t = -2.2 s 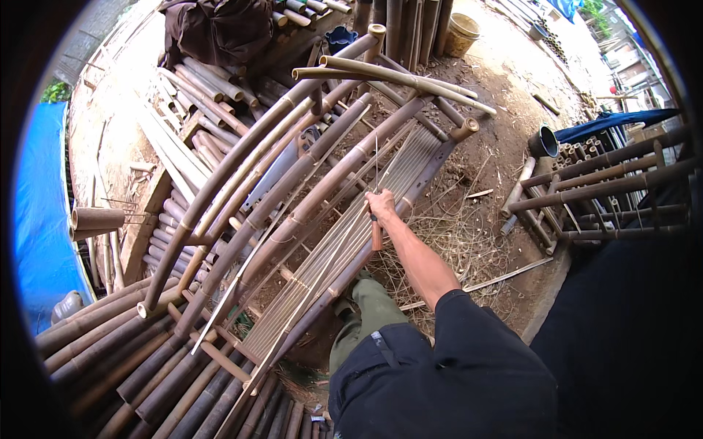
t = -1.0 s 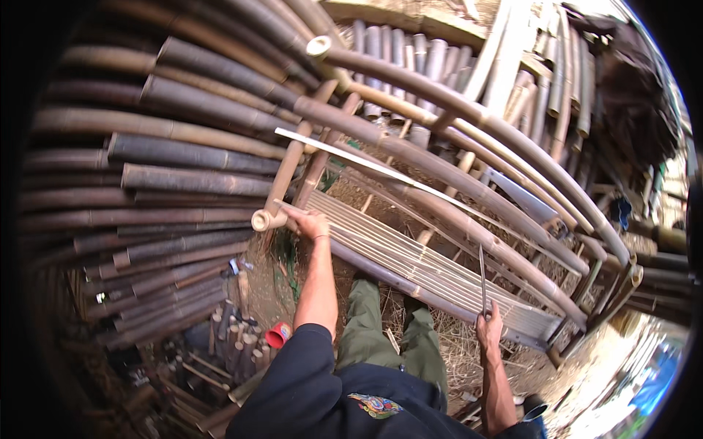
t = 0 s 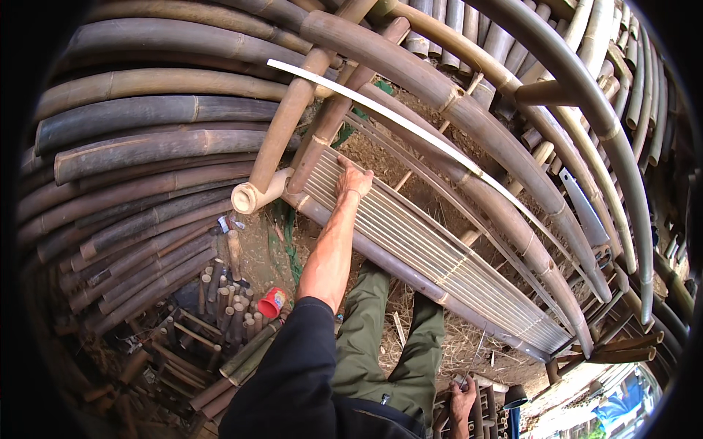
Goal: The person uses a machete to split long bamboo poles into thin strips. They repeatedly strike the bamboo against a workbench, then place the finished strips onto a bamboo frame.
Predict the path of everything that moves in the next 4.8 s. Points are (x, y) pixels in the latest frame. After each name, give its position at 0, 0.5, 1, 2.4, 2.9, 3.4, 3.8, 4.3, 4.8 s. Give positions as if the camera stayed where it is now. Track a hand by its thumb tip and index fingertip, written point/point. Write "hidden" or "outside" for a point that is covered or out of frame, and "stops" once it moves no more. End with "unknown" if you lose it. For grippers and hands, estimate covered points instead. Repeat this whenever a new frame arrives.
machete with wooden handle: (472, 368) (471, 360) (480, 367) outside outside outside outside hidden hidden
long thin bamboo strip: (456, 244) (464, 246) (515, 286) hidden hidden hidden hidden hidden hidden
long pale bamboo strip: (472, 167) (472, 167) (486, 226) outside outside outside outside outside outside
left hand: (365, 171)/(335, 158) (411, 203)/(406, 176) (448, 218)/(449, 205) unknown
right hand: (454, 383)/(463, 375) (454, 385)/(470, 376) (456, 396)/(470, 386) outside outside outside outside outside (397, 392)/(397, 388)

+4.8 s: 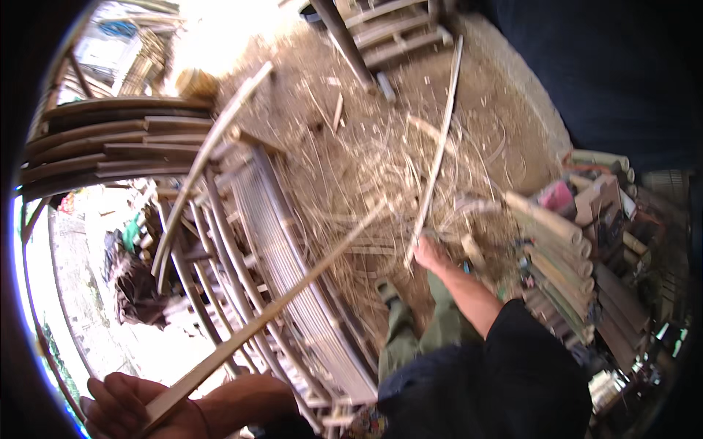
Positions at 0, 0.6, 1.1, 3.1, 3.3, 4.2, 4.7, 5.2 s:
machete with wooden handle: hidden (368, 218) (333, 222) (396, 194) (406, 211) (331, 279) (245, 370) (246, 332)
long pale bamboo strip: (280, 304) (328, 216) (344, 209) (339, 234) (337, 230) (327, 343) (259, 379) (277, 352)
right hand: (411, 249)/(416, 241) (386, 238)/(396, 236) (362, 230)/(370, 230) (399, 205)/(403, 203) (399, 225)/(402, 225) (306, 290)/(324, 274) (284, 398)/(300, 362) (282, 363)/(308, 317)

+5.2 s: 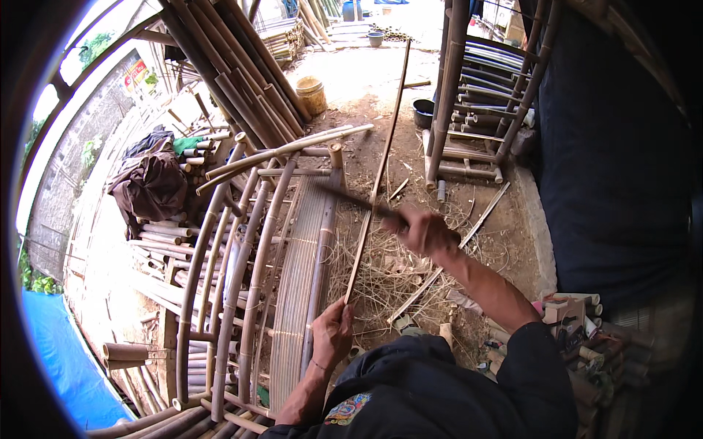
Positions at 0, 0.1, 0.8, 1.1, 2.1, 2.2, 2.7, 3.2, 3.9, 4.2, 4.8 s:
machete with wooden handle: (368, 204) (375, 178) (456, 100) (518, 127) (363, 223) (382, 163) (367, 199) (461, 107) (408, 157) (373, 187) (468, 101)
long pale bamboo strip: (362, 236) (369, 230) (398, 246) (389, 249) (366, 240) (375, 237) (369, 238) (400, 248) (358, 236) (369, 232) (409, 248)
left hand: (350, 308)/(350, 299) (351, 313)/(351, 305) (315, 382)/(318, 381) (310, 384)/(313, 384) (355, 300)/(357, 285) (356, 307)/(356, 292) (345, 339)/(346, 324) (325, 395)/(334, 391) (329, 303)/(339, 288) (345, 284)/(357, 270) (319, 394)/(339, 385)
right hand: (387, 224)/(401, 223) (395, 214)/(406, 219) (467, 128)/(476, 141) (506, 109)/(507, 134) (388, 223)/(401, 222) (392, 213)/(406, 216) (404, 210)/(418, 203) (479, 128)/(485, 136) (426, 185)/(436, 191) (389, 216)/(405, 212) (485, 127)/(492, 133)

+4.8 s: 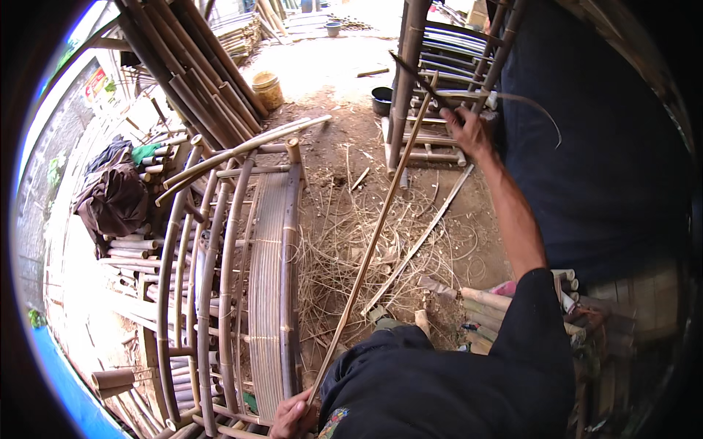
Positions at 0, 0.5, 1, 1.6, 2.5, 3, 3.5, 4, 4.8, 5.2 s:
machete with wooden handle: (426, 87) (332, 220) (368, 145) (495, 107) (355, 189) (306, 177) (294, 266) (346, 144) (297, 252) (322, 175)
long pale bamboo strip: (371, 244) (339, 238) (360, 229) (389, 248) (272, 273) (299, 267) (297, 263) (331, 258) (304, 262) (312, 258)
left hand: (300, 403)/(319, 391) (320, 310)/(328, 298) (330, 331)/(333, 314) (296, 406)/(302, 395) (308, 270)/(301, 259) (302, 309)/(307, 301) (300, 289)/(299, 283) (316, 375)/(316, 365) (307, 299)/(306, 281) (313, 353)/(312, 334)
right hand: (445, 113)/(452, 118) (364, 231)/(378, 218) (393, 179)/(406, 175) (488, 99)/(490, 115) (327, 201)/(325, 210) (327, 203)/(343, 199) (313, 280)/(331, 262) (367, 162)/(384, 170) (323, 275)/(342, 257) (345, 204)/(360, 206)

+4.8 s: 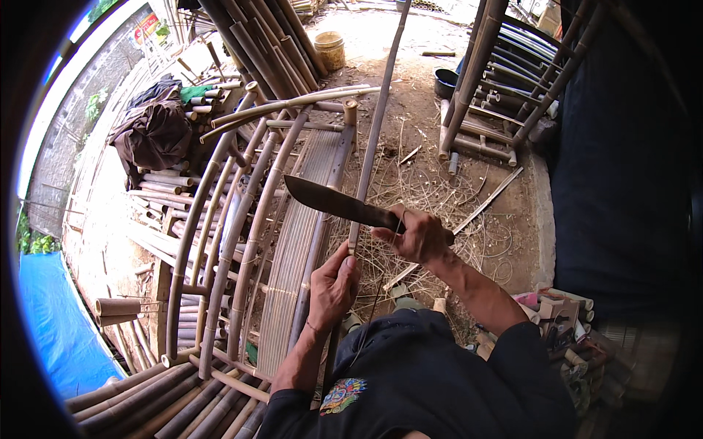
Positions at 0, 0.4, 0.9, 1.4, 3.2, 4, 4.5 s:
machete with wooden handle: (351, 207) (392, 137) (415, 99) (414, 123) (395, 145) (497, 99) (406, 161)
long pale bamboo strip: (357, 219) (365, 218) (374, 215) (398, 191) (388, 208) (419, 226) (393, 197)
left hand: (351, 257)/(354, 240) (342, 315)/(344, 296) (313, 285)/(347, 268) (376, 256)/(379, 238) (378, 266)/(375, 251) (328, 357)/(331, 358) (373, 252)/(377, 237)
right hand: (373, 237)/(394, 223) (411, 171)/(423, 177) (444, 139)/(455, 137) (433, 162)/(444, 160) (417, 175)/(430, 185) (502, 120)/(509, 135) (435, 185)/(445, 187)

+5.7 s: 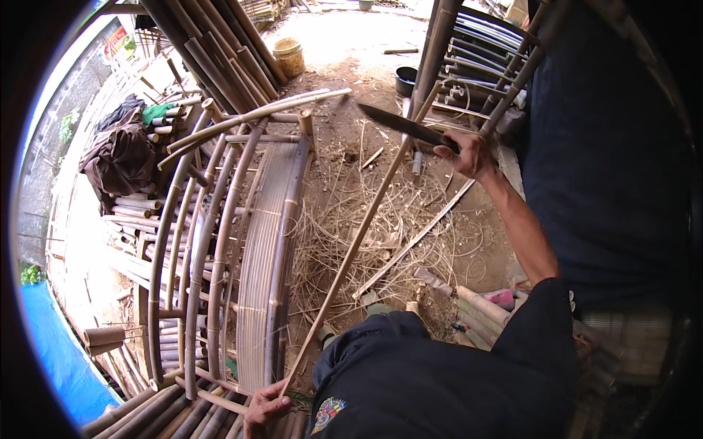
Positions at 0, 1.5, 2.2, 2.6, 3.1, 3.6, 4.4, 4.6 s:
machete with wooden handle: (412, 128) (444, 100) (344, 180) (331, 177) (207, 247) (203, 275) (233, 204) (238, 195)
long pale bamboo strip: (361, 233) (388, 232) (335, 240) (284, 269) (221, 288) (143, 346) (193, 236) (194, 213)
left hand: (289, 401)/(296, 382) (313, 388)/(318, 402) (334, 298)/(331, 295) (286, 317)/(289, 318) (211, 314)/(220, 316) (110, 343)/(125, 347) (124, 313)/(137, 318) (115, 267)/(127, 274)
right hand: (447, 130)/(457, 134) (469, 122)/(473, 130) (346, 210)/(345, 215) (318, 203)/(320, 201) (212, 286)/(220, 289) (204, 298)/(216, 292) (228, 201)/(228, 207) (232, 192)/(232, 196)

